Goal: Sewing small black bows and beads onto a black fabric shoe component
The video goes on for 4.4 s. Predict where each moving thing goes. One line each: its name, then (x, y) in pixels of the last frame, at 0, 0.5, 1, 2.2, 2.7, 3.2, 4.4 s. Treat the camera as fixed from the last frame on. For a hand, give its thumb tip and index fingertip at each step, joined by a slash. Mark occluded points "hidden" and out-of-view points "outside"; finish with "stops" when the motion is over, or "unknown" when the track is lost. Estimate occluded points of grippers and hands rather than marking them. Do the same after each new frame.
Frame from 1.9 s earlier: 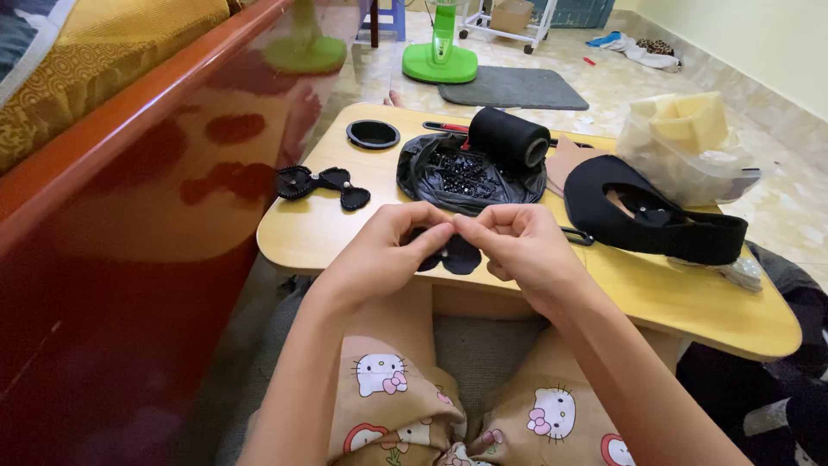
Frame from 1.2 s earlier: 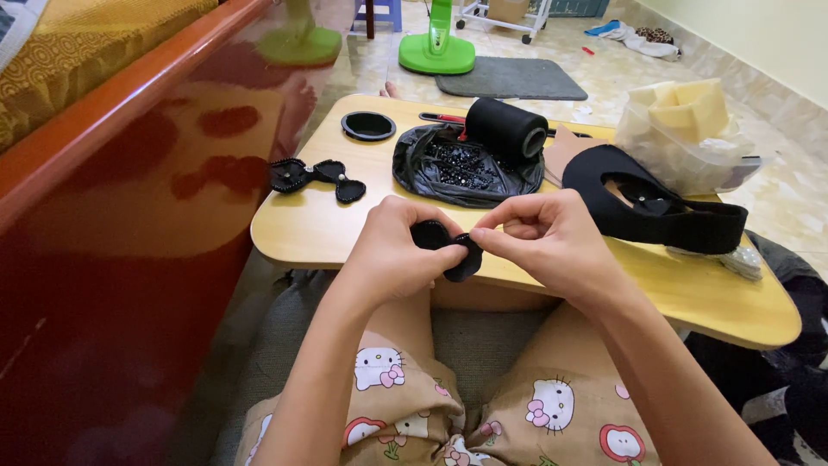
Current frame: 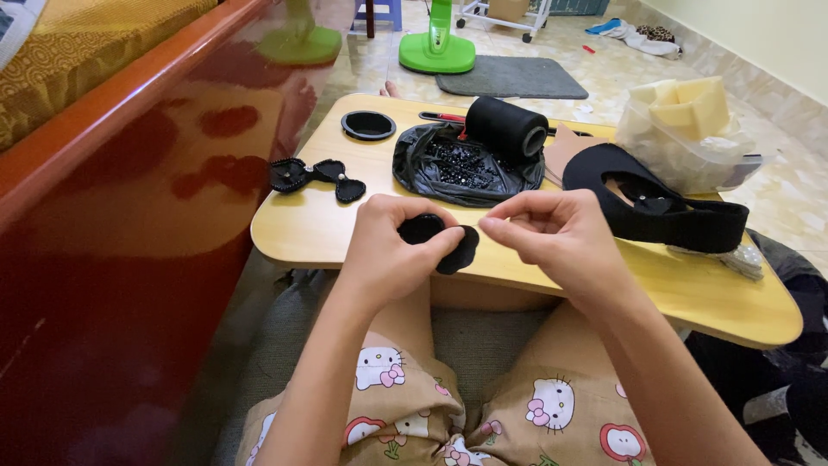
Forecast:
small black fabric bow with pearl center: (440, 243) (343, 238) (284, 246) (399, 236) (400, 235) (403, 234) (449, 252)
sewing needle with black thread: (477, 224) (566, 177) (610, 168) (427, 222) (429, 221) (431, 219) (457, 218)
left hand: (453, 236)/(455, 229) (352, 228)/(351, 220) (282, 234)/(280, 227) (414, 217)/(418, 216) (415, 216)/(420, 215) (417, 217)/(422, 217) (453, 244)/(465, 240)
right hand: (488, 232)/(489, 220) (575, 179)/(575, 180) (617, 173)/(618, 169) (439, 232)/(424, 223) (442, 231)/(424, 221) (444, 230)/(427, 217) (457, 201)/(452, 204)

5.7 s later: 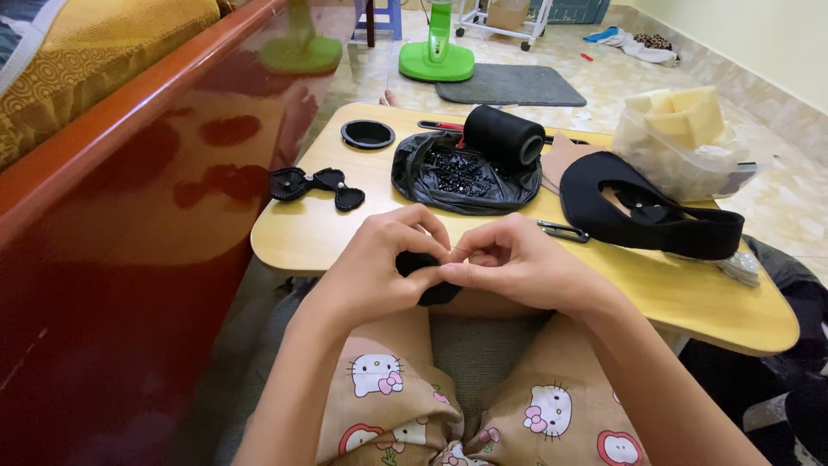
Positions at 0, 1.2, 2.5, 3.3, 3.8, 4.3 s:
small black fabric bow with pearl center: (427, 277) (437, 223) (424, 216) (432, 221) stops
sewing needle with black thread: (449, 259) (471, 229) (497, 223) (468, 233) stops
left hand: (444, 274)/(449, 271) (456, 238)/(456, 241) (439, 226)/(437, 234) (446, 233)/(442, 240) stops
right hand: (449, 281)/(450, 284) (463, 242)/(466, 249) (478, 236)/(480, 245) (470, 224)/(469, 222) (467, 228)/(466, 224) (468, 230)/(464, 227)

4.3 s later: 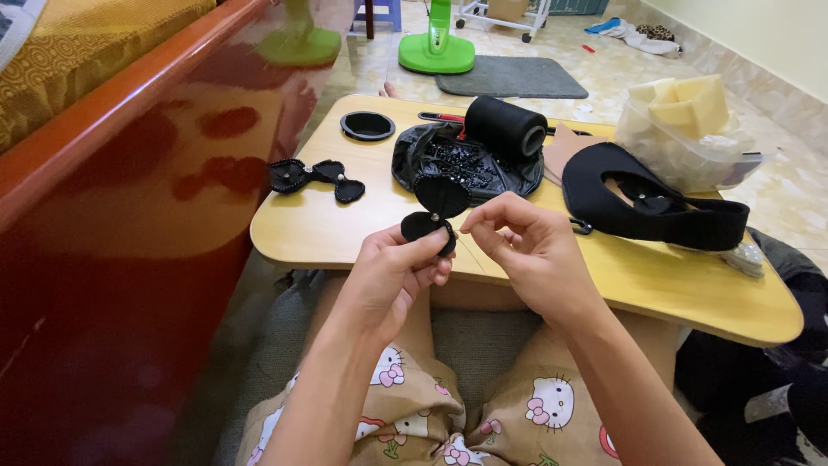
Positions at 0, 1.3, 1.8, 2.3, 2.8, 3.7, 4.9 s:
small black fabric bow with pearl center: (435, 216) (430, 220) (441, 238) (293, 227) (266, 212) (397, 215) (407, 222)
sewing needle with black thread: (461, 234) (451, 235) (516, 220) (576, 206) (578, 194) (423, 228) (430, 230)
left hand: (449, 229)/(445, 235) (434, 237)/(435, 246) (449, 255)/(446, 266) (289, 245)/(283, 249) (272, 227)/(289, 220) (402, 229)/(410, 231) (416, 236)/(421, 240)
right hand: (466, 228)/(462, 225) (450, 238)/(455, 218) (438, 217)/(435, 227) (612, 164)/(607, 172) (587, 188)/(583, 195) (428, 225)/(426, 218) (436, 226)/(437, 226)

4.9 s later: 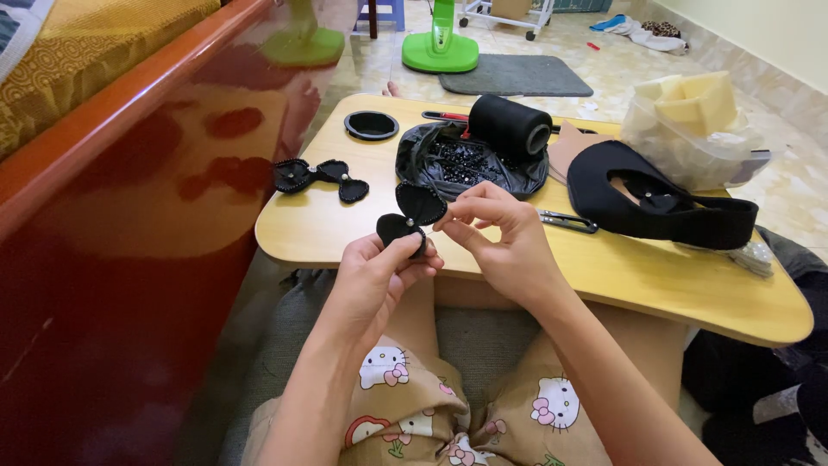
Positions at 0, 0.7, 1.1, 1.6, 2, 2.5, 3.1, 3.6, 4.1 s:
small black fabric bow with pearl center: (410, 221) (422, 238) (417, 230) (415, 223) (413, 223) (340, 206) (308, 204) (396, 207) (440, 229)
sewing needle with black thread: (433, 229) (437, 249) (429, 254) (418, 267) (415, 264) (528, 236) (638, 208) (432, 218) (472, 225)
left hand: (419, 236)/(425, 239) (431, 250)/(434, 258) (426, 243)/(432, 248) (424, 237)/(425, 241) (419, 240)/(419, 242) (359, 213)/(351, 220) (324, 211)/(324, 211) (414, 211)/(410, 223) (469, 240)/(451, 217)
right hand: (440, 225)/(440, 225) (453, 230)/(439, 235) (440, 238)/(434, 233) (421, 254)/(426, 254) (418, 255)/(420, 255) (614, 176)/(602, 175) (652, 206)/(645, 214) (436, 219)/(436, 217) (475, 229)/(477, 226)

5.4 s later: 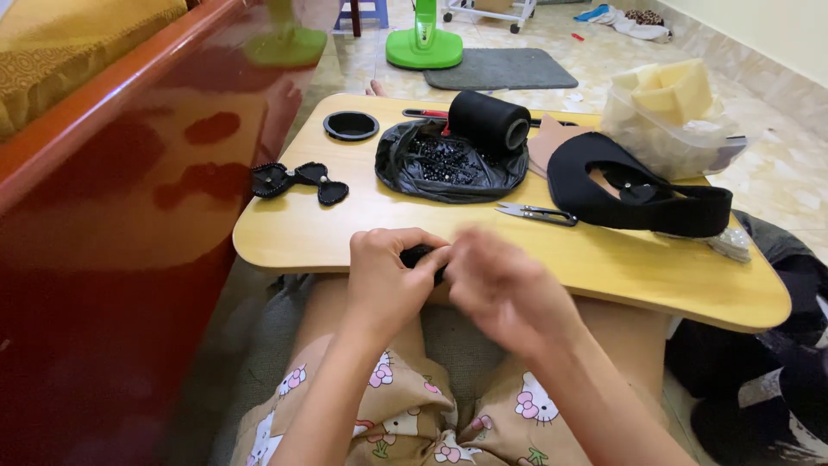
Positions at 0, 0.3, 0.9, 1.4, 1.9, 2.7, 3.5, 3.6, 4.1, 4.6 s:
small black fabric bow with pearl center: (422, 260) (466, 222) (425, 175) (397, 177) (393, 178) (394, 166) (395, 171) (400, 161) (377, 164) (378, 140)
sewing needle with black thread: hidden (535, 167) (520, 192) (497, 196) (491, 201) (498, 198) (499, 197) (500, 194) stops
left hand: (447, 253)/(450, 246) (476, 221)/(473, 215) (439, 189)/(437, 181) (407, 189)/(406, 188) (404, 186)/(403, 185) (405, 177)/(402, 177) (405, 183)/(404, 180) (410, 172)/(410, 169) (391, 174)/(393, 169) (389, 157)/(392, 153)
right hand: (473, 231)/(452, 240) (532, 177)/(531, 191) (529, 193)/(526, 200) (502, 197)/(500, 205) (498, 200)/(496, 210) (503, 200)/(499, 208) (504, 199)/(500, 205) (507, 198)/(500, 203) (510, 204)/(509, 209) (514, 198)/(510, 205)

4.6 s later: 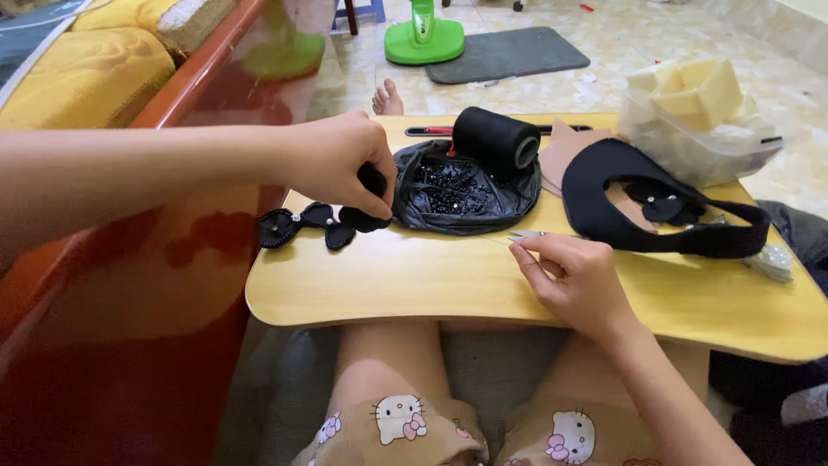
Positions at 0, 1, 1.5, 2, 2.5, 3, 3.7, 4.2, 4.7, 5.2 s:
small black fabric bow with pearl center: (367, 202) (350, 192) (388, 238) (360, 231) (369, 205) (315, 209) (288, 202) (332, 223) (383, 209) (373, 215)
sewing needle with black thread: (511, 245) (543, 226) (521, 201) (477, 231) (477, 218) (470, 208) (479, 208) (440, 217) (438, 213) (437, 209)
left hand: (381, 219)/(383, 213) (365, 203)/(362, 202) (407, 248)/(404, 247) (374, 243)/(375, 241) (378, 219)/(373, 213) (330, 226)/(322, 223) (304, 216)/(297, 217) (346, 236)/(343, 235) (405, 207)/(402, 205) (389, 215)/(389, 207)
right hand: (520, 249)/(516, 258) (547, 225)/(541, 229) (510, 224)/(523, 204) (481, 237)/(481, 235) (477, 223)/(475, 223) (469, 212)/(469, 203) (479, 212)/(479, 201) (443, 226)/(438, 206) (394, 219)/(409, 231) (435, 209)/(438, 227)

